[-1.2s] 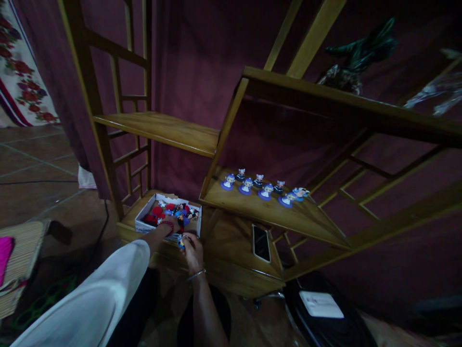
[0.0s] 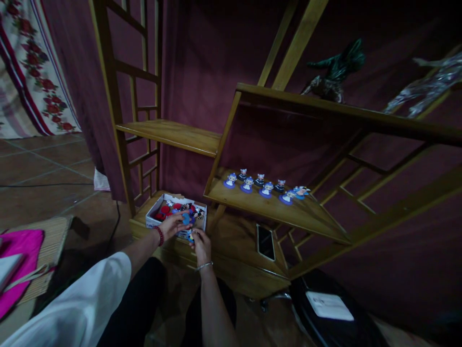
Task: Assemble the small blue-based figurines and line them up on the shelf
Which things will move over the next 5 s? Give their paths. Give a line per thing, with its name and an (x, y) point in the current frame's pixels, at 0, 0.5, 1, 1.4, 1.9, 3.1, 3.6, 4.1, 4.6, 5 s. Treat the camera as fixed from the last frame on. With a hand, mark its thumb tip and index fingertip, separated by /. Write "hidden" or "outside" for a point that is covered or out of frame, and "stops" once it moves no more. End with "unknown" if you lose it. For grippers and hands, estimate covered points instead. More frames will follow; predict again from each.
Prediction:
round light-blue figurine base: (186, 219) (179, 223) (177, 232) (179, 239) stops
left hand: (186, 219)/(189, 211) (178, 218)/(185, 219) (175, 228)/(182, 231) (176, 240)/(178, 236) (178, 240)/(180, 231) stops
right hand: (193, 232)/(192, 230) (194, 232)/(193, 231) (190, 232)/(189, 230) (189, 232)/(189, 230) (188, 232)/(188, 229) (185, 234)/(188, 229) (185, 235)/(187, 229) stops

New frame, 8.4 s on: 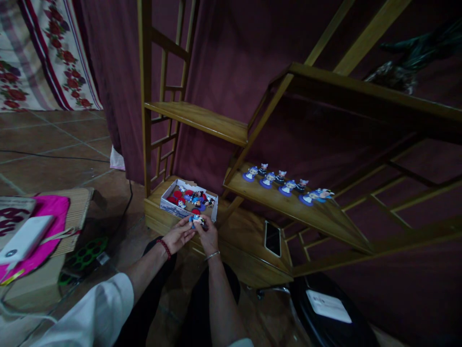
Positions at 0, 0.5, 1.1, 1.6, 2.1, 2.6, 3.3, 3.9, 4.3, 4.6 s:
small white, black and blue cartoon figurine: (198, 220) (198, 219) (198, 220) (200, 224) (210, 237) (233, 241) (271, 242) (316, 250) (340, 248) (354, 243)
round light-blue figurine base: (193, 222) (193, 221) (193, 222) (195, 226) (205, 239) (227, 242) (265, 243) (309, 253) (332, 251) (345, 245)
left hand: (193, 224)/(192, 216) (193, 225)/(193, 217) (193, 224)/(193, 217) (195, 229)/(195, 220) (205, 242)/(205, 232) (228, 247)/(229, 239) (267, 249)/(268, 241) (313, 260)/(308, 251) (317, 253)/(326, 247) (324, 247)/(339, 241)
right hand: (197, 223)/(198, 218) (197, 223)/(198, 219) (197, 224)/(199, 216) (200, 228)/(200, 219) (208, 240)/(209, 232) (230, 244)/(230, 234) (265, 249)/(265, 237) (309, 261)/(309, 246) (338, 259)/(334, 244) (354, 254)/(346, 239)

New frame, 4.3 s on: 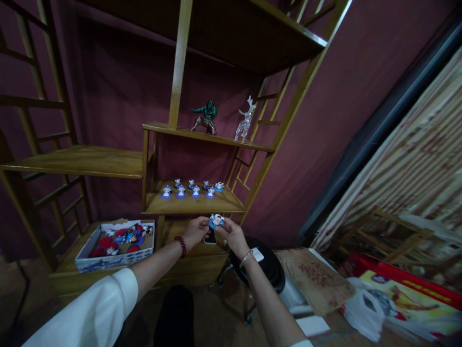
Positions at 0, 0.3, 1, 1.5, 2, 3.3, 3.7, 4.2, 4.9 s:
small white, black and blue cartoon figurine: (217, 220) (222, 213) (225, 202) (226, 200) (226, 197) (225, 193) stops
round light-blue figurine base: (214, 224) (219, 217) (223, 205) (224, 203) (224, 199) (223, 196) stops
left hand: (210, 230)/(213, 223) (213, 223)/(218, 215) (215, 215)/(223, 207) (221, 213)/(226, 207) (225, 212)/(226, 206) stops
right hand: (215, 228)/(215, 219) (220, 220)/(219, 213) (225, 208)/(226, 200) (225, 206)/(227, 201) (224, 202)/(225, 196) (224, 199)/(227, 190) stops

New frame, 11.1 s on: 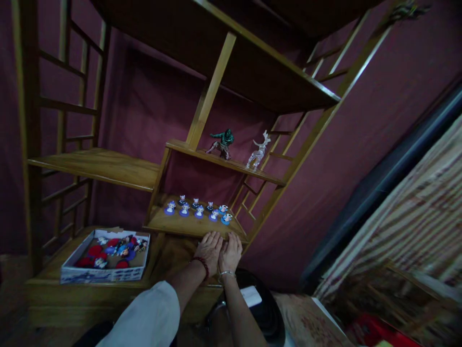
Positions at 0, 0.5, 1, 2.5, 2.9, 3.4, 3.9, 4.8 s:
left hand: (222, 258)/(222, 240) (188, 284)/(195, 275) (139, 287)/(149, 278) (115, 256)/(118, 255) (108, 251)/(114, 244) (110, 252)/(115, 247) unknown
right hand: (228, 243)/(228, 234) (202, 265)/(199, 251) (150, 276)/(144, 269) (123, 259)/(121, 258) (122, 258)/(120, 256) (120, 259)/(118, 258) (114, 259)/(113, 259) (124, 260)/(124, 263)

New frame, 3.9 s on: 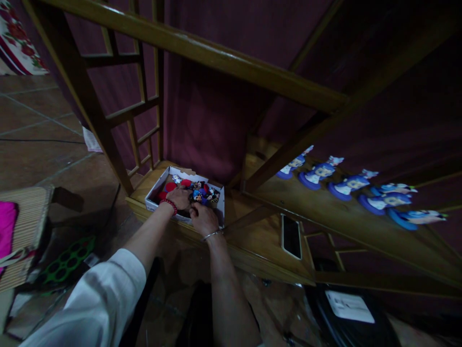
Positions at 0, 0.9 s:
right hand: (192, 210)/(190, 209) (203, 217)/(201, 218)

